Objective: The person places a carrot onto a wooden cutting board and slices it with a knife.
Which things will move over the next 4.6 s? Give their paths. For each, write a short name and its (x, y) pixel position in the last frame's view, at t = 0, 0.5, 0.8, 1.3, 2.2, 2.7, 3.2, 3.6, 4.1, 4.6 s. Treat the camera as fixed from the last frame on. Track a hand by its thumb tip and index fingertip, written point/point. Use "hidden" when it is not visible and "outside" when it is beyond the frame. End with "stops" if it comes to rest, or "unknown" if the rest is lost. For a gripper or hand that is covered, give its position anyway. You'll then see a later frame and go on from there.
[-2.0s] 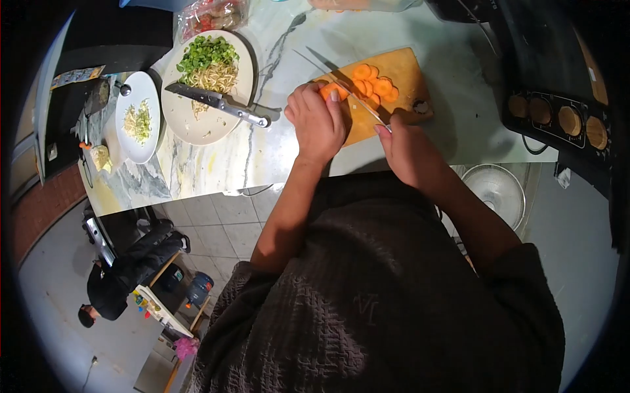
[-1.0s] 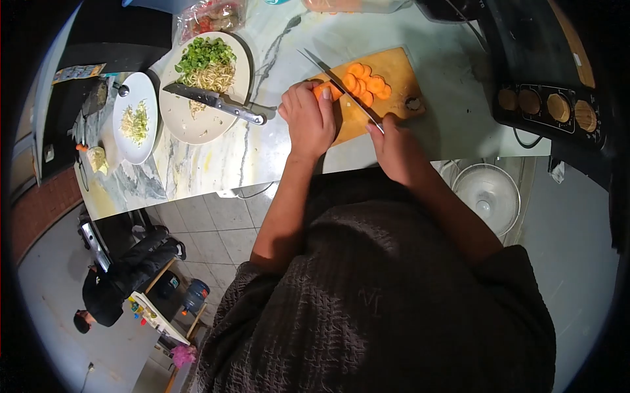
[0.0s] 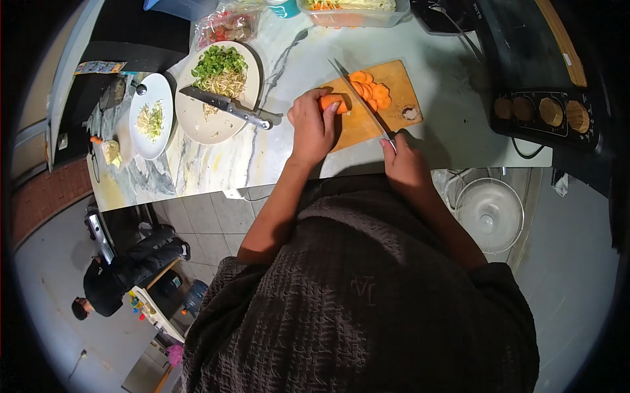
kitchen knife with long steel blade: (367, 108) (365, 105) (353, 106) (350, 108) (352, 107) (350, 104) (346, 100) (349, 103) (349, 105) (346, 98)
right hand: (383, 142)/(395, 147) (381, 141)/(391, 147) (371, 140)/(383, 146) (366, 141)/(380, 148) (370, 141)/(384, 148) (367, 137)/(381, 145) (365, 130)/(380, 137) (365, 130)/(379, 138) (366, 132)/(381, 138) (362, 130)/(377, 136)

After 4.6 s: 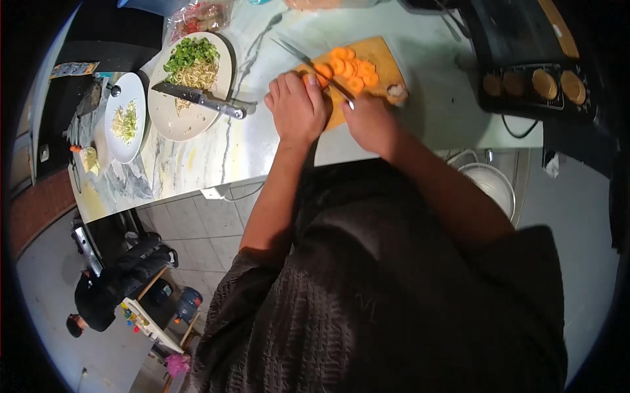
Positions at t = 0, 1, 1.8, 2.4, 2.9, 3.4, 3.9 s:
kitchen knife with long steel blade: (324, 79) (344, 83) (346, 84) (339, 68) (338, 77) (332, 72) (328, 71)
peeled carrot piece: (312, 81) (303, 85) (308, 91) (304, 71) (302, 71) (312, 68) (311, 69)
left hand: (313, 80)/(302, 84) (308, 87)/(294, 82) (314, 93)/(298, 86) (307, 71)/(294, 69) (307, 70)/(295, 65) (312, 73)/(304, 61) (313, 73)/(302, 64)
right hand: (343, 112)/(359, 118) (370, 121)/(380, 130) (366, 125)/(375, 130) (355, 102)/(366, 110) (361, 112)/(369, 124) (357, 107)/(364, 118) (353, 107)/(363, 116)

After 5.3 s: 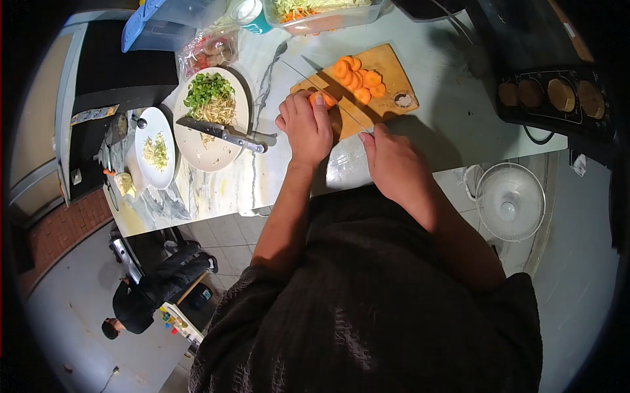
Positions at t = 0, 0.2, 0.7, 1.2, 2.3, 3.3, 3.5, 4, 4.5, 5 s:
kitchen knife with long steel blade: (336, 103) (333, 100) (332, 99) (329, 96) (340, 91) (330, 95) stops
right hand: (364, 136)/(377, 141) (362, 133)/(376, 138) (360, 126)/(374, 130) (357, 125)/(373, 128) (372, 127)/(383, 132) (354, 129)/(368, 133) stops

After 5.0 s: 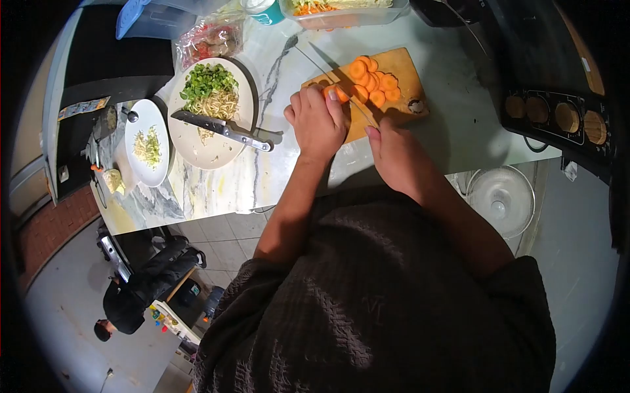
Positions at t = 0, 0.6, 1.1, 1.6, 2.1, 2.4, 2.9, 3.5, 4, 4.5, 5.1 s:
left hand: (333, 94)/(324, 91) (333, 94)/(324, 91) (331, 95)/(322, 94) (332, 96)/(323, 87) (336, 99)/(328, 90) (335, 99)/(327, 88) (336, 101)/(327, 90) (337, 100)/(328, 90) (338, 101)/(329, 92) (342, 108)/(325, 94) (343, 113)/(327, 100)

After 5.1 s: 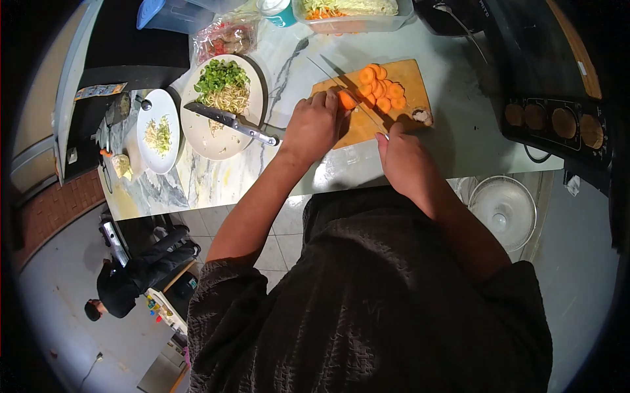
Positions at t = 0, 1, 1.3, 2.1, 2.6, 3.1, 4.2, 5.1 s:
kitchen knife with long steel blade: (354, 101) (356, 102) (354, 99) (354, 101) (370, 115) (371, 100) (361, 104) (353, 105)
left hand: (346, 114)/(332, 100) (345, 113)/(330, 98) (346, 112)/(332, 96) (345, 113)/(332, 101) (337, 121)/(322, 105) (334, 119)/(322, 98) (335, 110)/(327, 99) (341, 113)/(329, 101)
right hand: (379, 135)/(394, 140) (379, 134)/(392, 139) (375, 131)/(388, 138) (368, 131)/(384, 135) (390, 150)/(405, 152) (397, 140)/(402, 147) (385, 141)/(391, 144) (373, 138)/(383, 143)

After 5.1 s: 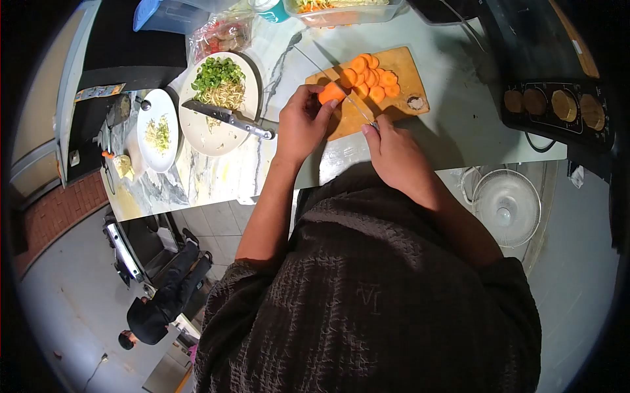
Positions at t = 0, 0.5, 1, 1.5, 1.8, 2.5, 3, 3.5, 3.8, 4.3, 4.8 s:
kitchen knife with long steel blade: (346, 94) (358, 87) (352, 100) (345, 102) (344, 101) (344, 98) (344, 99) (346, 102) (347, 102) (343, 100) (340, 96)
left hand: (335, 103)/(322, 92) (333, 108)/(322, 91) (341, 116)/(327, 98) (338, 114)/(326, 99) (338, 114)/(326, 99) (337, 111)/(327, 97) stops
right hand: (367, 127)/(379, 132) (378, 121)/(387, 129) (375, 134)/(385, 138) (369, 136)/(382, 141) (368, 136)/(382, 142) (367, 133)/(381, 141) (365, 133)/(381, 139) (367, 134)/(382, 136) (367, 133)/(385, 134) (364, 130)/(383, 131) (361, 123)/(379, 126)

